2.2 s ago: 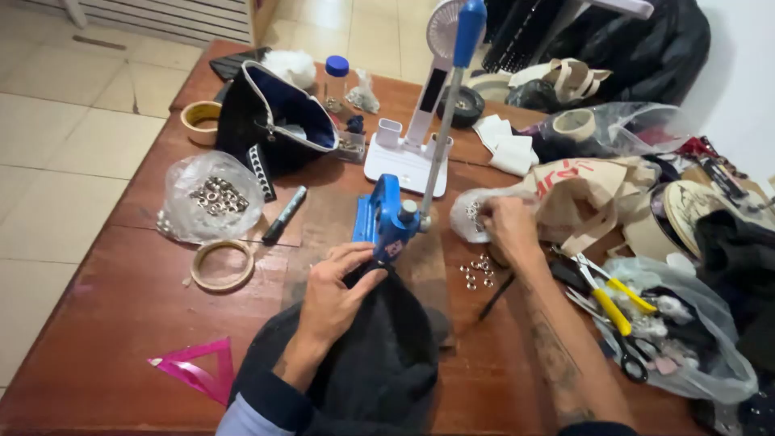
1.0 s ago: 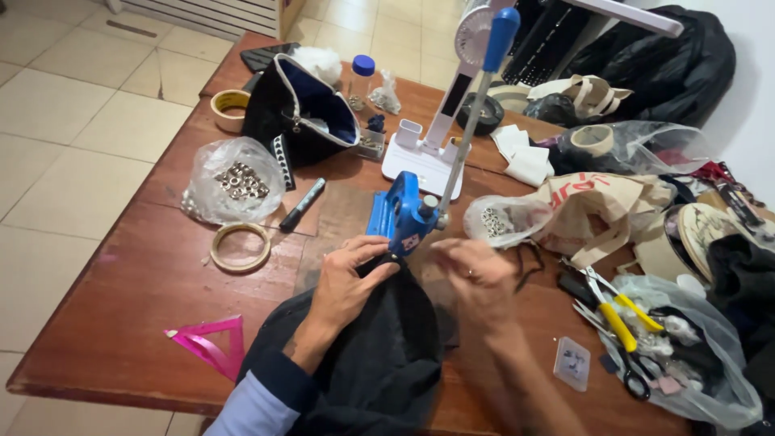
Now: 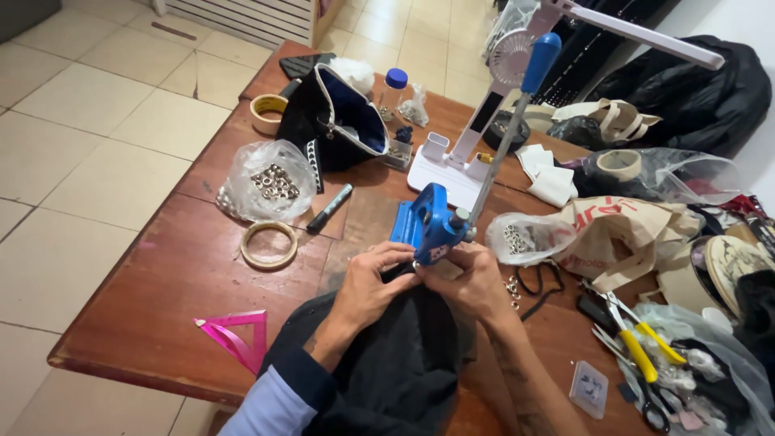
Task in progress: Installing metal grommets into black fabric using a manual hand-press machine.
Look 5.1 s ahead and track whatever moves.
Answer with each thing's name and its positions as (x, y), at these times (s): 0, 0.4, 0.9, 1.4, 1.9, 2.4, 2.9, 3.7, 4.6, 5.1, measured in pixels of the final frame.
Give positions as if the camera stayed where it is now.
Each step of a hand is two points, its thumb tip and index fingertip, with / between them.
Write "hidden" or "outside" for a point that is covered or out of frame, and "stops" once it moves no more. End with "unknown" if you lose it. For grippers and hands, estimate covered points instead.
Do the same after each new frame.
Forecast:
black fabric piece: (385, 361) (385, 365) (387, 360) (386, 357) (378, 373) (388, 360) (386, 352) (409, 377) stops
press lever with blue grip: (513, 127) (513, 127) (565, 157) (483, 325) (474, 332) (514, 124) stops
small metal grommet washer: (417, 264) (417, 266) (418, 268) (419, 266) (420, 265) (417, 264) (416, 266) (440, 326) stops
silver metal grommet: hidden hidden hidden hidden hidden hidden hidden hidden (486, 290) (454, 271)
left hand: (421, 279)/(419, 259) (421, 280)/(419, 261) (415, 283)/(415, 262) (418, 288)/(419, 268) (415, 279)/(415, 260) (415, 281)/(416, 256) (387, 255)/(382, 264) (392, 310)/(383, 306) stops
right hand: (415, 279)/(426, 265) (429, 291)/(437, 231) (767, 62)/(613, 93) (480, 403)/(456, 420) (434, 434)/(440, 433) (543, 100)/(505, 90) (427, 264)/(426, 263) (490, 323)/(496, 313) (488, 302)/(489, 286) (454, 280)/(456, 267)

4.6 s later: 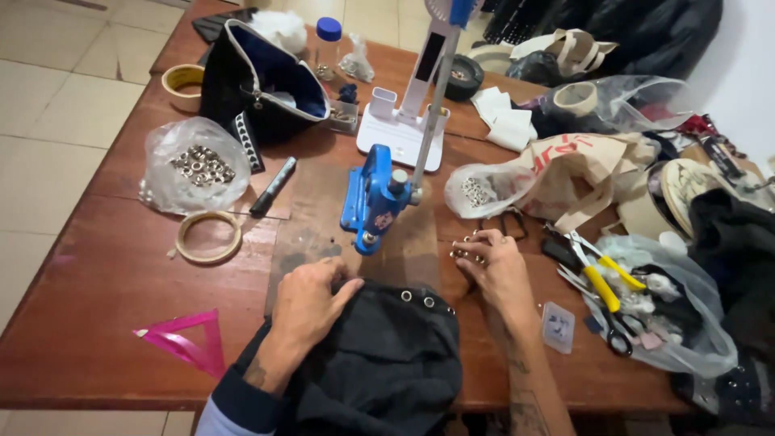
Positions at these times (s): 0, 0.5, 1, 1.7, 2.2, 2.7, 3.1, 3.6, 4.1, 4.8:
black fabric piece: (375, 361) (379, 360) (373, 361) (366, 343) (360, 341) (362, 345) (363, 342) (367, 333) (364, 341) (360, 339)
silver metal grommet: (454, 253) (415, 240) (369, 242) hidden hidden hidden hidden hidden hidden hidden
small metal grommet washer: hidden hidden hidden hidden hidden hidden hidden hidden (482, 196) (363, 249)
left hand: (359, 286)/(346, 284) (361, 287)/(348, 287) (362, 292)/(352, 288) (360, 242)/(358, 242) (357, 236)/(352, 234) (377, 252)/(377, 233) (379, 255)/(376, 233) (382, 255)/(376, 232) (379, 257)/(373, 237) (376, 258)/(373, 238)
right hand: (457, 266)/(456, 249) (415, 250)/(416, 236) (398, 261)/(397, 243) (389, 243)/(385, 251) (380, 231)/(384, 241) (383, 234)/(384, 244) (388, 236)/(391, 243) (485, 208)/(483, 199) (484, 196)/(494, 194) (366, 246)/(377, 249)

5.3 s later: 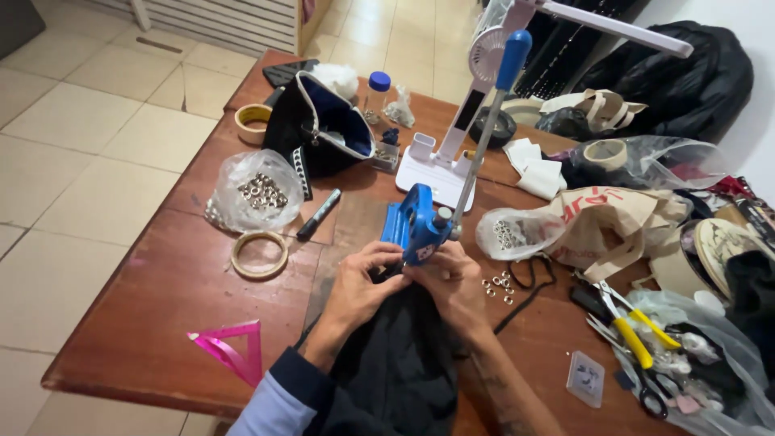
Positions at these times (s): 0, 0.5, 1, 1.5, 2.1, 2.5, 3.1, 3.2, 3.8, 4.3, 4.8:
right hand: (402, 271)/(409, 266) (396, 272)/(404, 254) (384, 272)/(401, 261) (395, 273)/(402, 266) (390, 279)/(401, 263) (392, 278)/(406, 260) (390, 278)/(405, 268) (392, 282)/(406, 271) (392, 275)/(407, 261) (398, 272)/(413, 263) (401, 272)/(414, 273)

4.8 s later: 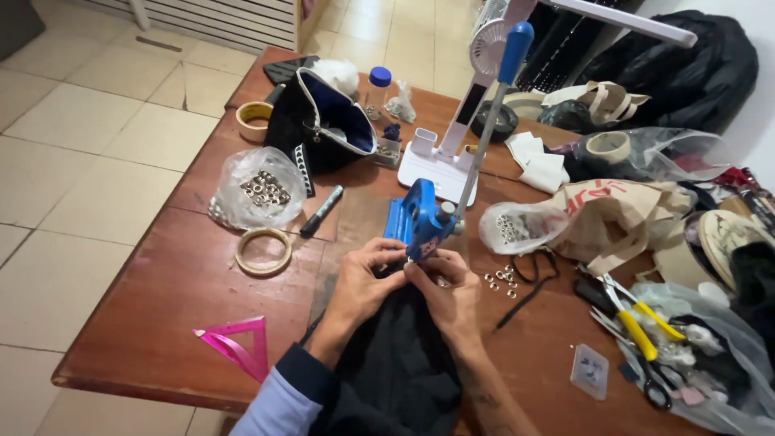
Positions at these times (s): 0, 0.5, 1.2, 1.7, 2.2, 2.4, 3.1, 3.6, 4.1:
right hand: (403, 267)/(416, 267) (397, 267)/(412, 263) (404, 263)/(413, 267) (399, 270)/(412, 273) (390, 276)/(405, 263) (400, 275)/(413, 268) (401, 271)/(408, 266) (411, 272)/(420, 266) (410, 276)/(415, 266)

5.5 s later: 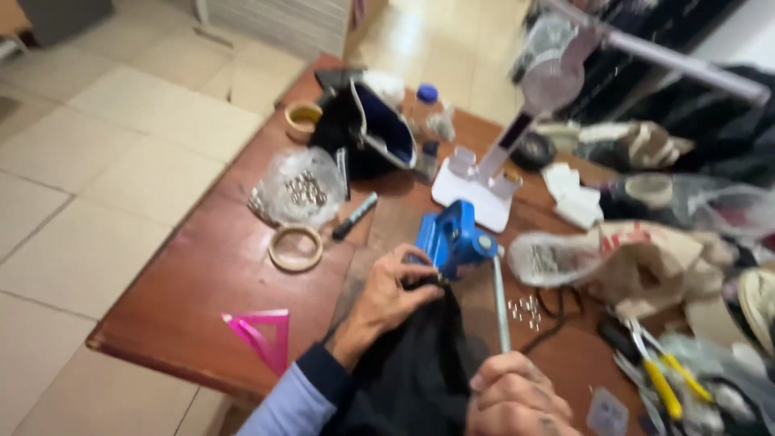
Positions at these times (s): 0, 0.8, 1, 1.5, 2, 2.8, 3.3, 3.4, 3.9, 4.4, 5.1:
black fabric piece: (409, 369) (411, 375) (409, 358) (397, 372) outside (453, 414) (456, 411) (461, 407) (454, 413) (437, 396) (423, 367)
press lever with blue grip: (505, 337) (554, 146) (554, 157) stops
small metal grommet washer: (443, 280) (437, 274) (443, 266) (441, 283) (496, 429) (513, 372) hidden hidden hidden hidden hidden
silver metal grommet: hidden hidden hidden hidden hidden hidden (521, 301) (519, 297) (441, 268) (438, 267) hidden
left hand: (437, 293)/(440, 279) (434, 290)/(433, 271) (430, 283)/(423, 248) (411, 277)/(408, 276) (392, 390)/(401, 383) (408, 333)/(403, 324) (413, 339)/(410, 314) (416, 341)/(415, 315) (432, 349)/(425, 347) (422, 323)/(424, 322) (426, 262)/(424, 265)
right hand: (486, 411)/(477, 427) (622, 87)/(569, 62) (478, 250)/(467, 249) (464, 287)/(465, 286) outside (541, 352)/(547, 343) (523, 307)/(528, 301) (521, 303)/(525, 292) (447, 277)/(450, 264) (461, 321)/(453, 328) (447, 266)/(449, 267)

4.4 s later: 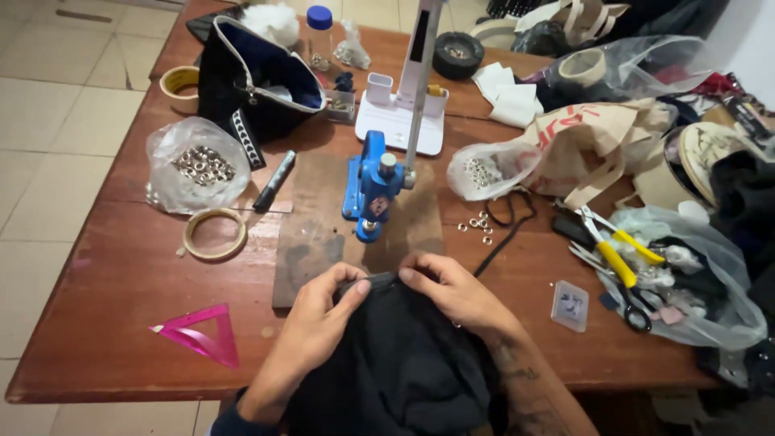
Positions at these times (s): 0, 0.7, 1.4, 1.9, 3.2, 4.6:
black fabric piece: (394, 357) (381, 331) (381, 331) (381, 336) (384, 333) (376, 338)
small metal grommet washer: hidden hidden hidden hidden (499, 187) (370, 232)
left hand: (363, 289)/(367, 287) (361, 223)/(361, 227) (371, 228)/(375, 203) (384, 246)/(379, 219) (384, 253)/(376, 225) (380, 252)/(375, 223)
right hand: (406, 275)/(402, 285) (387, 222)/(391, 222) (379, 225)/(387, 226) (385, 218)/(388, 222) (496, 187)/(504, 184) (366, 241)/(378, 232)

